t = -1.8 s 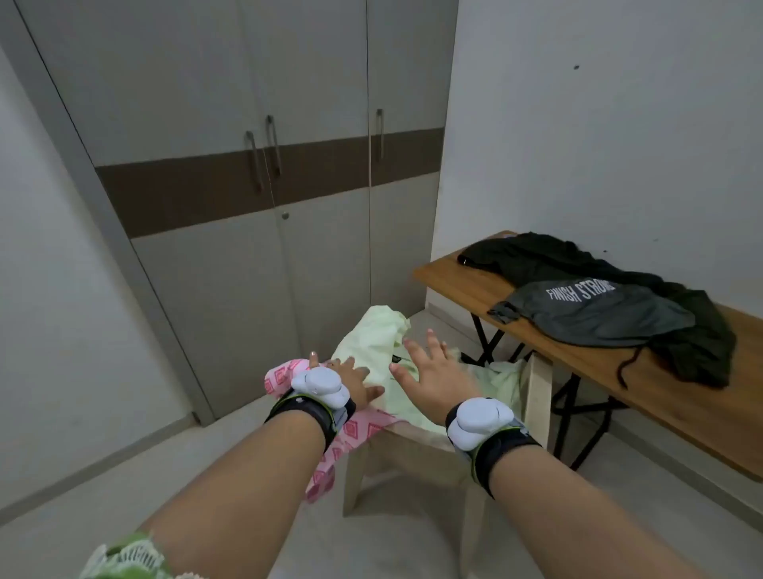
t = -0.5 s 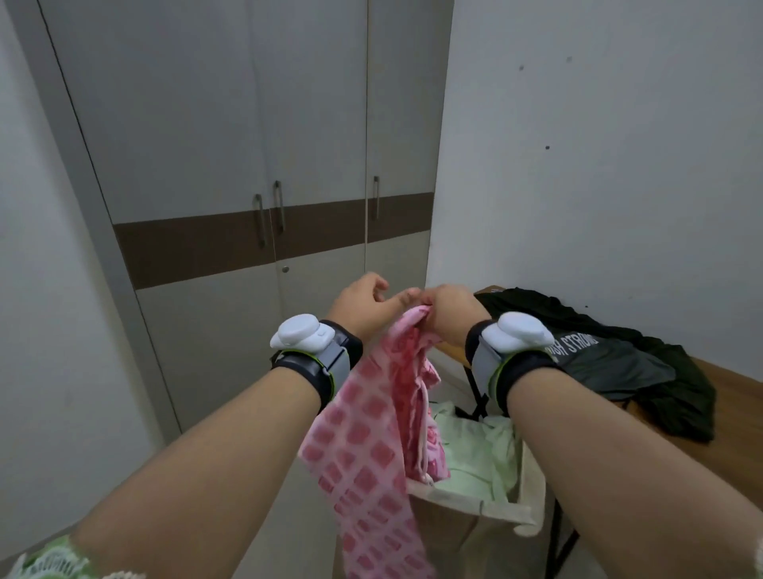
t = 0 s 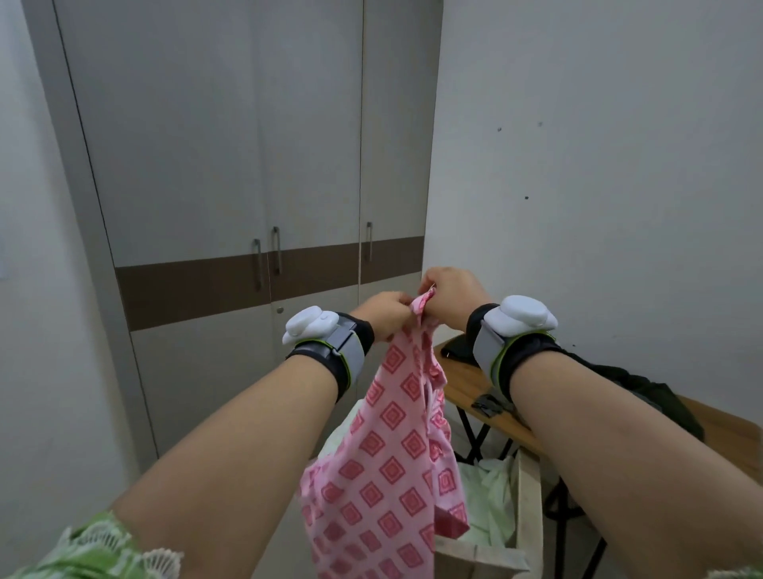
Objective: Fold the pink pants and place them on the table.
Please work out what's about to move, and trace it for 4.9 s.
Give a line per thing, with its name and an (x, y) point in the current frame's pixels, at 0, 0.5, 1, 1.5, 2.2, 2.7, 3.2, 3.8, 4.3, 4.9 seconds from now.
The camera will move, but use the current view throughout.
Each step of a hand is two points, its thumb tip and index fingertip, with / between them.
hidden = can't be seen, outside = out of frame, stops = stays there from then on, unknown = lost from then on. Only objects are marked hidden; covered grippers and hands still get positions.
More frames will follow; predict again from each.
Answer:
pink patterned pants: (384, 466) (385, 438) (401, 419) (403, 375) (416, 371) (405, 352) (388, 318) (342, 291) (321, 263) (397, 318)
left hand: (413, 318)/(421, 321) (389, 282)/(408, 284) (411, 256)/(404, 259) (359, 180)/(361, 190) (416, 209)/(415, 212) (406, 185)/(416, 175) (382, 101)/(393, 112) (298, 5)/(318, 61) outside/(325, 51) (365, 196)/(367, 226)
right hand: (426, 299)/(421, 293) (405, 297)/(414, 295) (422, 270)/(419, 273) (453, 272)/(461, 294) (447, 210)/(445, 207) (454, 184)/(451, 188) (410, 217)/(409, 219) (356, 144)/(342, 151) (357, 87)/(345, 104) (426, 112)/(419, 117)

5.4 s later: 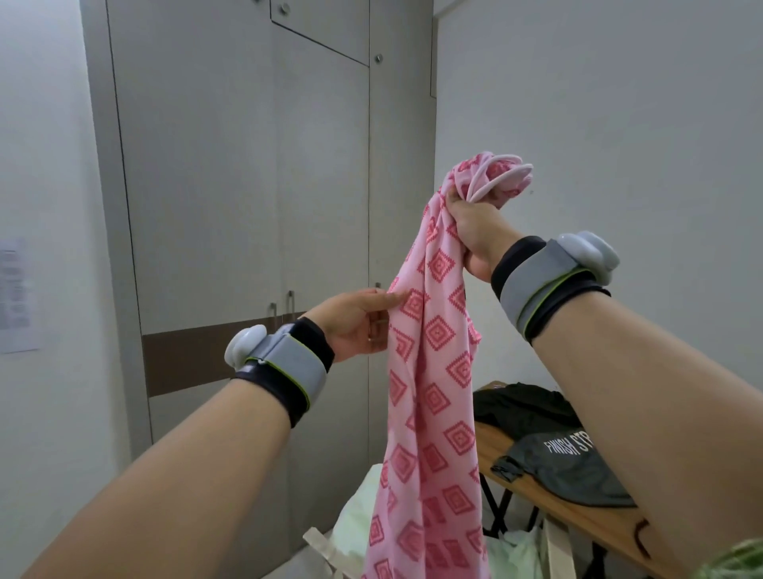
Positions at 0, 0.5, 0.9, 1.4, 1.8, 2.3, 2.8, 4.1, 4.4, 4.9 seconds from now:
pink patterned pants: (432, 382) (397, 399) (389, 387) (446, 415) (430, 426) (454, 470) (454, 464) (563, 430) (644, 450) (639, 443)
left hand: (406, 299)/(408, 306) (360, 244)/(377, 254) (370, 231)/(366, 246) (374, 273)/(392, 295) (366, 292)/(391, 310) (403, 346)/(412, 338) (419, 349)/(415, 356) (538, 330)/(530, 333) (581, 355)/(583, 349) (590, 375)/(585, 374)
right hand: (444, 186)/(437, 194) (472, 227)/(467, 240) (477, 255)/(474, 260) (475, 278)/(479, 278) (490, 300)/(485, 283) (502, 319)/(500, 306) (528, 336)/(516, 323) (658, 312)/(657, 314) (701, 326)/(705, 328) (686, 358)/(687, 357)

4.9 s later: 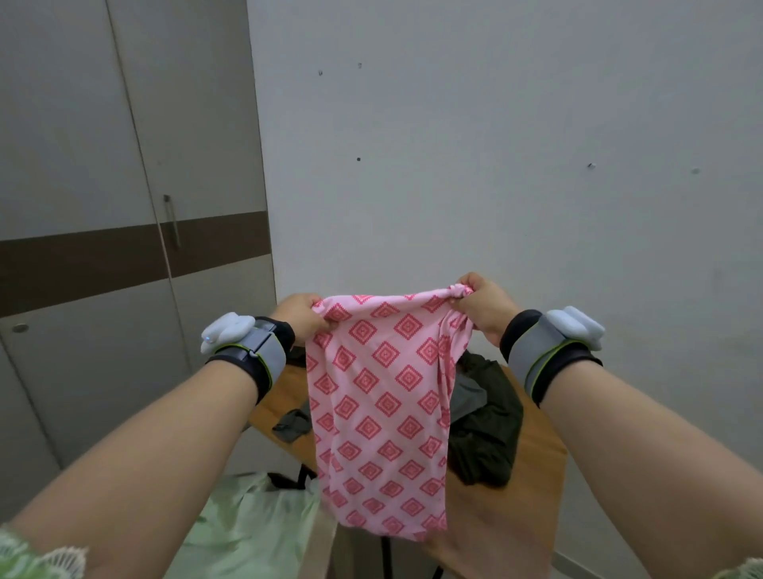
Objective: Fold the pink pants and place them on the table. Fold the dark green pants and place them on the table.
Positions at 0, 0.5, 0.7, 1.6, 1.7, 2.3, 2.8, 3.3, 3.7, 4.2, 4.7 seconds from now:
pink patterned pants: (381, 406) (388, 314) (385, 391) (381, 407) (381, 409) (382, 405) (382, 405) (382, 405) (382, 405) (379, 397) (379, 390)
dark green drawstring pants: (486, 436) (486, 436) (486, 436) (486, 436) (486, 436) (486, 436) (486, 436) (486, 436) (486, 436) (486, 436) (482, 415)
left hand: (335, 319)/(334, 317) (349, 291)/(353, 289) (351, 422)/(353, 414) (342, 410)/(319, 409) (360, 420)/(330, 431) (379, 435)/(366, 411) (379, 440)/(360, 429) (399, 432)/(370, 418) (419, 447)/(409, 417) (388, 435)/(383, 422) (395, 446)/(389, 415)
right hand: (453, 287)/(452, 286) (443, 285)/(445, 279) (452, 414)/(446, 401) (413, 400)/(419, 386) (411, 419)/(418, 404) (386, 433)/(388, 412) (387, 444)/(391, 419) (445, 407)/(447, 400) (466, 415)/(486, 401) (427, 427)/(424, 394) (485, 416)/(503, 412)

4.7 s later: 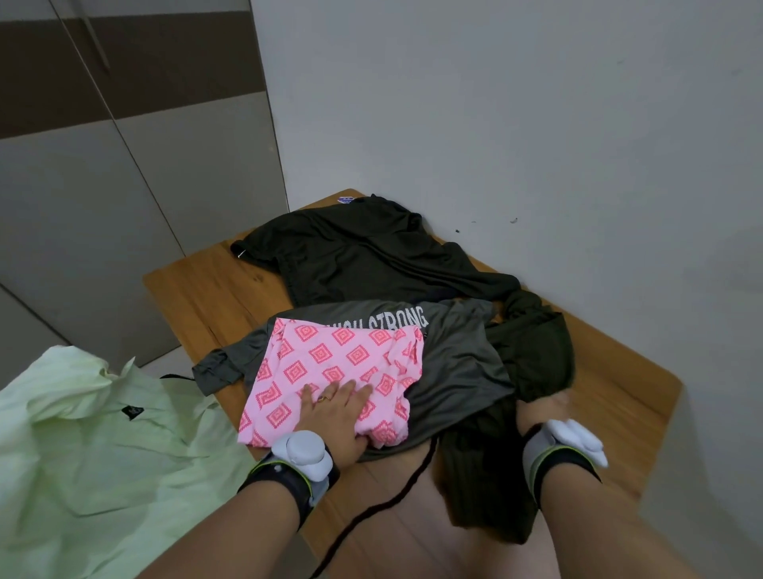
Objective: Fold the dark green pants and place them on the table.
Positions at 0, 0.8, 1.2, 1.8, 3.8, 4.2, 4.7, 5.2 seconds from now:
dark green drawstring pants: (513, 418) hidden hidden hidden (37, 167) hidden hidden hidden
left hand: (365, 431)/(368, 379) (469, 291)/(425, 216) (381, 37)/(385, 65) outside unknown
right hand: (519, 403)/(550, 398) (512, 149)/(490, 134) (474, 35)/(484, 47) outside unknown

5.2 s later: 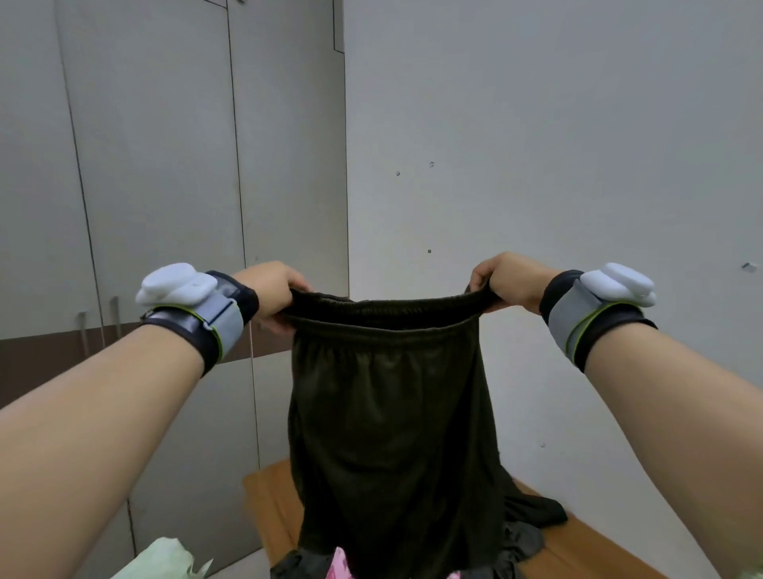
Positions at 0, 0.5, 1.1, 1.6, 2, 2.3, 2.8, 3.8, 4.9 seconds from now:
pink patterned pants: (340, 566) (340, 566) (340, 566) (340, 566) (340, 566) (340, 566) (340, 566) (340, 566) (420, 538)
dark green drawstring pants: (393, 430) (389, 438) (384, 449) (407, 435) (402, 464) (397, 463) (388, 464) outside outside

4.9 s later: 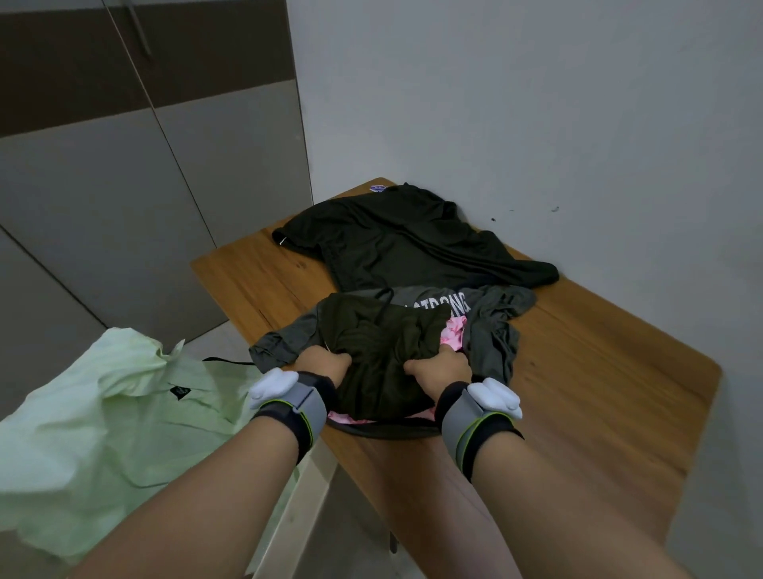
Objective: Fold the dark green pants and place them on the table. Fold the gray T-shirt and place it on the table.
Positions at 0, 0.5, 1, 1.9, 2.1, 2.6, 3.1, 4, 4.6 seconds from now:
pink patterned pants: (452, 334) (497, 367) (711, 325) (546, 306) (537, 321) stops
dark green drawstring pants: hidden (710, 278) outside outside outside hidden hidden hidden hidden
gray printed T-shirt: (483, 334) (483, 334) (483, 334) (483, 334) (483, 334) (483, 334) (429, 340) (390, 232) (483, 223)
left hand: (349, 357)/(340, 367) (432, 303)/(448, 292) (603, 257)/(613, 246) (550, 353)/(522, 328) (541, 345)/(520, 326) (462, 411)/(413, 396) (424, 368)/(410, 366) outside/(193, 59) outside
right hand: (401, 365)/(427, 355) (497, 309)/(498, 282) (654, 266)/(648, 242) (636, 341)/(639, 327) (636, 330)/(642, 301) (469, 412)/(453, 372) (464, 370)/(460, 364) (509, 38)/(494, 42) (449, 46)/(452, 21)

